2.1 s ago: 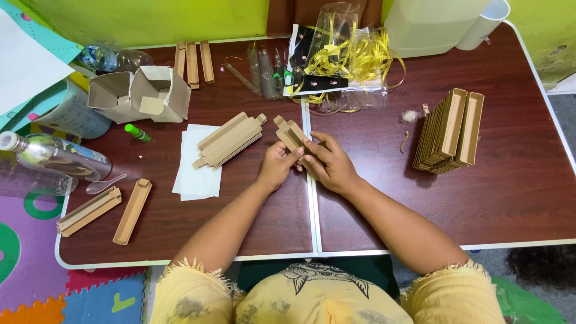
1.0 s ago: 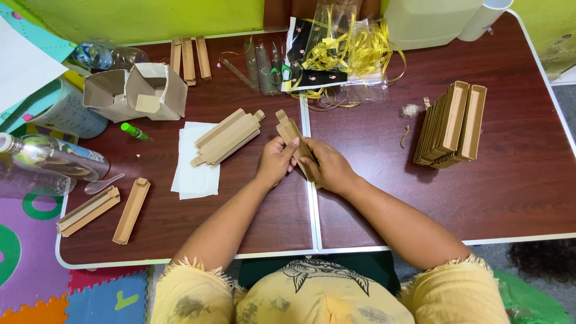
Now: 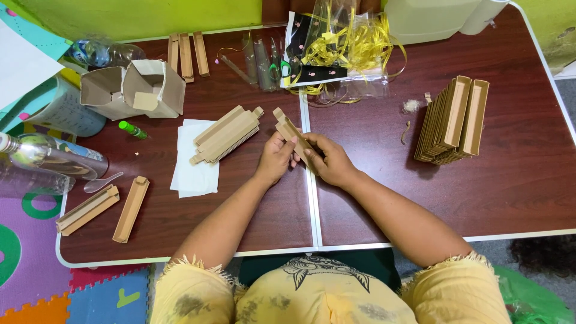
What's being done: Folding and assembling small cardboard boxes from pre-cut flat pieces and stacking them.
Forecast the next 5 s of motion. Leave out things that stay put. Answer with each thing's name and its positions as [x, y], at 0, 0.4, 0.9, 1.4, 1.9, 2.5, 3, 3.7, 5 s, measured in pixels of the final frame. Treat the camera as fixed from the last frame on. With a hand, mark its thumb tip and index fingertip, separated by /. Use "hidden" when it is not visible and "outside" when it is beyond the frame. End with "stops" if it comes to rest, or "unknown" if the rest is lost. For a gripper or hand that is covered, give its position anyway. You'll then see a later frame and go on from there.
left hand: [295, 138]/[299, 134] [296, 138]/[297, 138] [297, 139]/[297, 140] [298, 140]/[297, 141] [300, 141]/[299, 140] [308, 147]/[299, 136] [307, 150]/[298, 135] [293, 134]/[292, 136] [291, 135]/[290, 130]

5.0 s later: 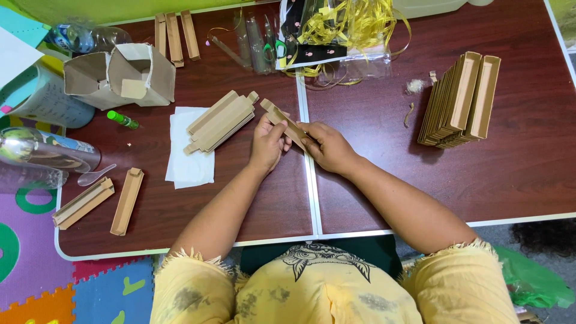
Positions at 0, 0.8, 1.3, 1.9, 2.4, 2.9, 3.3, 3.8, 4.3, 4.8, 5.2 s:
narrow brown cardboard box: [290, 128] [292, 125] [282, 115] stops
left hand: [287, 121]/[286, 115] [289, 120]/[289, 110] [270, 110]/[274, 103] [268, 109]/[273, 103] [274, 111]/[277, 104] [288, 122]/[289, 111] [289, 123]/[290, 112] [290, 123]/[291, 113] [286, 118]/[289, 111] [286, 119]/[291, 114] [287, 120]/[293, 114]
right hand: [302, 140]/[297, 128] [302, 141]/[297, 124] [306, 138]/[317, 114] [312, 133]/[325, 112] [318, 129]/[318, 122] [315, 130]/[312, 123] [317, 130]/[316, 123] [318, 130]/[316, 123] [312, 135]/[320, 115] [307, 136]/[314, 129] [306, 136]/[305, 130]

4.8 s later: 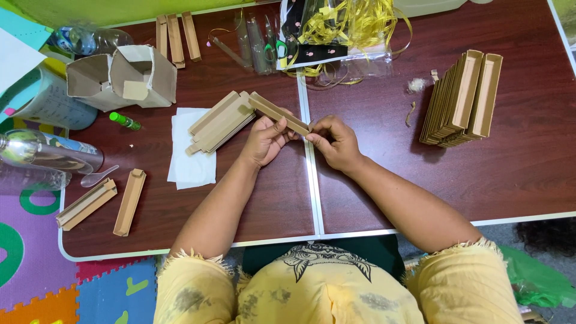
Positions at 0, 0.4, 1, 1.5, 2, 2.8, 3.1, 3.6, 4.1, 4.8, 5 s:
narrow brown cardboard box: [280, 114] [279, 115] [283, 114] [292, 133] [303, 153] [301, 155] [302, 156] [295, 156] stops
left hand: [286, 118]/[292, 113] [288, 119]/[293, 113] [288, 119]/[296, 114] [287, 118]/[299, 119] [307, 139]/[314, 141] [306, 138]/[311, 145] [306, 140]/[311, 147] [303, 134]/[308, 144] [300, 129]/[308, 137] [306, 136]/[312, 141] [306, 135]/[312, 142]
right hand: [308, 135]/[315, 128] [306, 135]/[305, 129] [302, 145]/[302, 146] [304, 145]/[306, 128] [318, 134]/[313, 124] [313, 137]/[312, 120] [311, 141]/[315, 110] [309, 138]/[311, 129] [314, 127]/[311, 124] [315, 131]/[316, 128] [314, 131]/[317, 128]

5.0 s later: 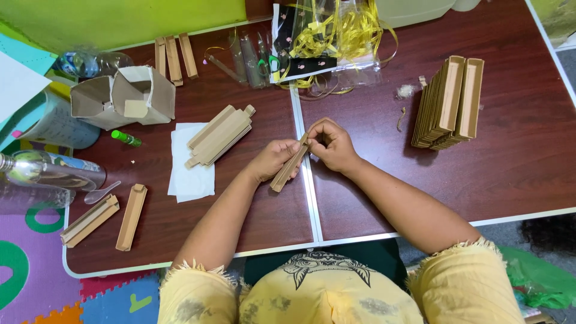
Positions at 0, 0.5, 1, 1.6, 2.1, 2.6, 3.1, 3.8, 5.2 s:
narrow brown cardboard box: [290, 164] [292, 162] [291, 164] [287, 164] [289, 163] [288, 162] [287, 165] [291, 150] [292, 131]
left hand: [300, 143]/[306, 149] [301, 142]/[306, 149] [303, 145]/[308, 150] [300, 144]/[305, 148] [301, 145]/[305, 147] [300, 142]/[305, 145] [302, 146]/[305, 148] [285, 150]/[298, 138] [268, 124]/[273, 118]

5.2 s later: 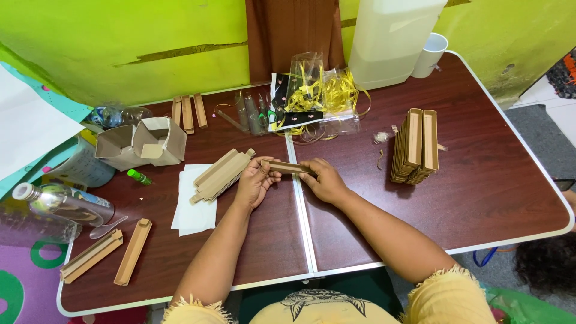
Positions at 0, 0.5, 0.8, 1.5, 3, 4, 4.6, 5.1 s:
left hand: [268, 162]/[272, 158] [264, 162]/[266, 156] [264, 161]/[266, 154] [266, 163]/[267, 154] [264, 172]/[269, 160] [265, 174]/[269, 163] [263, 172]/[269, 162] [267, 177]/[269, 155]

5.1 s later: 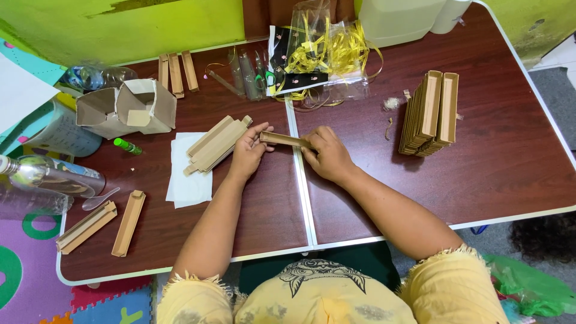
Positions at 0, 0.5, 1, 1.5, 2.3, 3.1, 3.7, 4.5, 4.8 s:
narrow brown cardboard box: [286, 140] [287, 142] [290, 154] [291, 157] [294, 156] [287, 143] [284, 138] [479, 95] [459, 104]
left hand: [265, 146]/[268, 122] [266, 137]/[266, 122] [278, 146]/[280, 132] [286, 154]/[289, 138] [286, 152]/[288, 136] [263, 132]/[264, 121] [257, 131]/[257, 119] [274, 139]/[274, 127] [275, 139]/[276, 128]
right hand: [303, 149]/[302, 139] [301, 152]/[301, 143] [294, 167]/[288, 146] [296, 170]/[281, 150] [298, 169]/[283, 153] [300, 156]/[296, 140] [306, 150]/[307, 139] [467, 131]/[484, 131] [455, 131]/[471, 132]

